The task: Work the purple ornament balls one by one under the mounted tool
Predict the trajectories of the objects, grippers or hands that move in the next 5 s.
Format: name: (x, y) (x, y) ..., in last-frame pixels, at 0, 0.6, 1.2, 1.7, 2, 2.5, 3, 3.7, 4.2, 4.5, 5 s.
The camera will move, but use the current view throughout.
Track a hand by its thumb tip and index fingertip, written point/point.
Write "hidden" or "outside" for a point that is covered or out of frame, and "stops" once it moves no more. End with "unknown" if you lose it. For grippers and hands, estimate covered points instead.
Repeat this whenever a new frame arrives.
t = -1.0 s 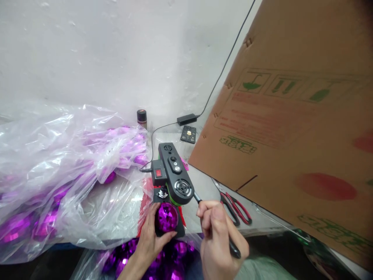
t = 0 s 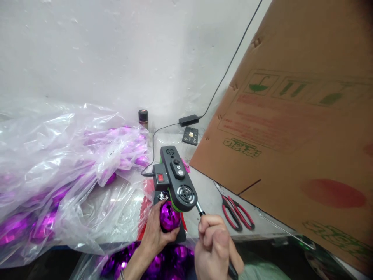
drill press lever with black grip: (217, 241) (216, 243) (213, 243) (208, 243) (205, 241) (213, 238) (209, 228) (222, 234) (221, 237) (222, 237) (220, 238)
purple faceted ornament ball: hidden hidden hidden hidden hidden hidden hidden (152, 225) (164, 215) (167, 216) (169, 219)
right hand: (221, 228)/(203, 250) (220, 231)/(199, 249) (219, 232)/(201, 251) (214, 238)/(195, 251) (214, 238)/(195, 249) (218, 226)/(203, 247) (211, 223)/(203, 245) (220, 215)/(212, 246) (219, 221)/(208, 249) (220, 219)/(209, 247) (219, 224)/(207, 252)

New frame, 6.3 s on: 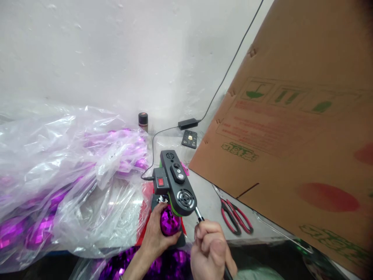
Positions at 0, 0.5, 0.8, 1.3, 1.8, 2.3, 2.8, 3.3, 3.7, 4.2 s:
drill press lever with black grip: (213, 244) (206, 243) (202, 243) (216, 242) (211, 234) (209, 235) (223, 238) (222, 241) (223, 242) (215, 241)
purple faceted ornament ball: hidden hidden hidden hidden hidden (122, 180) (149, 217) (159, 221) (167, 221) (169, 222)
left hand: (174, 231)/(166, 204) (175, 230)/(166, 204) (175, 230)/(166, 204) (167, 263)/(167, 251) unknown
right hand: (219, 236)/(199, 253) (213, 244)/(193, 256) (211, 243)/(193, 253) (218, 226)/(205, 252) (214, 226)/(202, 250) (214, 226)/(201, 250) (221, 217)/(211, 250) (221, 222)/(209, 253) (220, 222)/(210, 252) (223, 232)/(204, 255)

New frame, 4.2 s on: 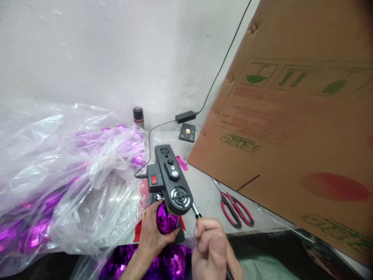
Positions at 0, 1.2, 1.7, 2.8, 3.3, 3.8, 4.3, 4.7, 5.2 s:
drill press lever with black grip: (211, 241) (209, 245) (196, 242) hidden hidden (208, 234) (216, 242) stops
purple faceted ornament ball: hidden hidden hidden hidden hidden (124, 186) (154, 219) (161, 216) (167, 217)
right hand: (219, 233)/(199, 256) (217, 236)/(195, 255) (204, 245)/(185, 250) unknown

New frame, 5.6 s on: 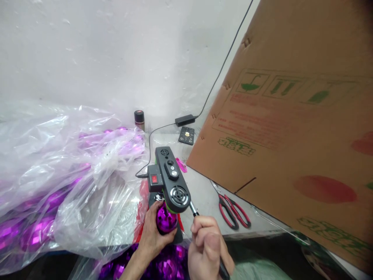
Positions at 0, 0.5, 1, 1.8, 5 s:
drill press lever with black grip: (209, 240) (208, 241) (207, 241) (192, 237) hidden
left hand: (171, 227)/(160, 203) (171, 227)/(160, 203) (171, 226)/(161, 203) (172, 226)/(162, 203) (110, 198)/(116, 188)
right hand: (212, 230)/(194, 248) (212, 233)/(193, 250) (211, 232)/(193, 251) (200, 243)/(183, 249) unknown

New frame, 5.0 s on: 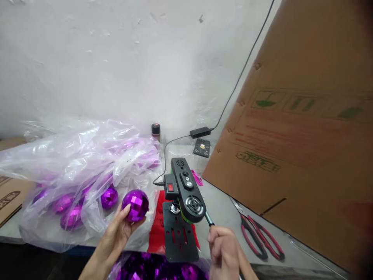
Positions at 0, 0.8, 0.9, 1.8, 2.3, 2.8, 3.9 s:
drill press lever with black grip: hidden (230, 251) (231, 252) (231, 253) (226, 256) (225, 256) (216, 261)
purple faceted ornament ball: (135, 205) (177, 235) (179, 238) (180, 231) stops
left hand: (129, 202)/(134, 195) (181, 247)/(169, 219) (181, 249)/(171, 219) (183, 246)/(177, 216) stops

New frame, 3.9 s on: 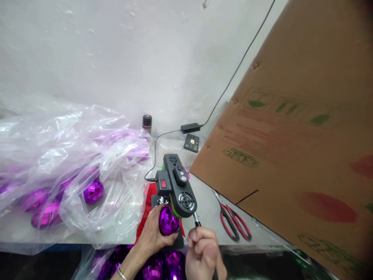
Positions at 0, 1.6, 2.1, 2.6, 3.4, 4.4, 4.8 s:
drill press lever with black grip: (205, 247) hidden (221, 238) (220, 241) (223, 236) (222, 237) (220, 241)
purple faceted ornament ball: (93, 191) (102, 187) (148, 215) (167, 220) (161, 213) (169, 220) (169, 221)
left hand: (172, 232)/(166, 205) (109, 191)/(101, 176) (145, 211)/(142, 199) (167, 232)/(161, 207) (162, 221)/(155, 201) (170, 229)/(163, 205) (173, 229)/(164, 206)

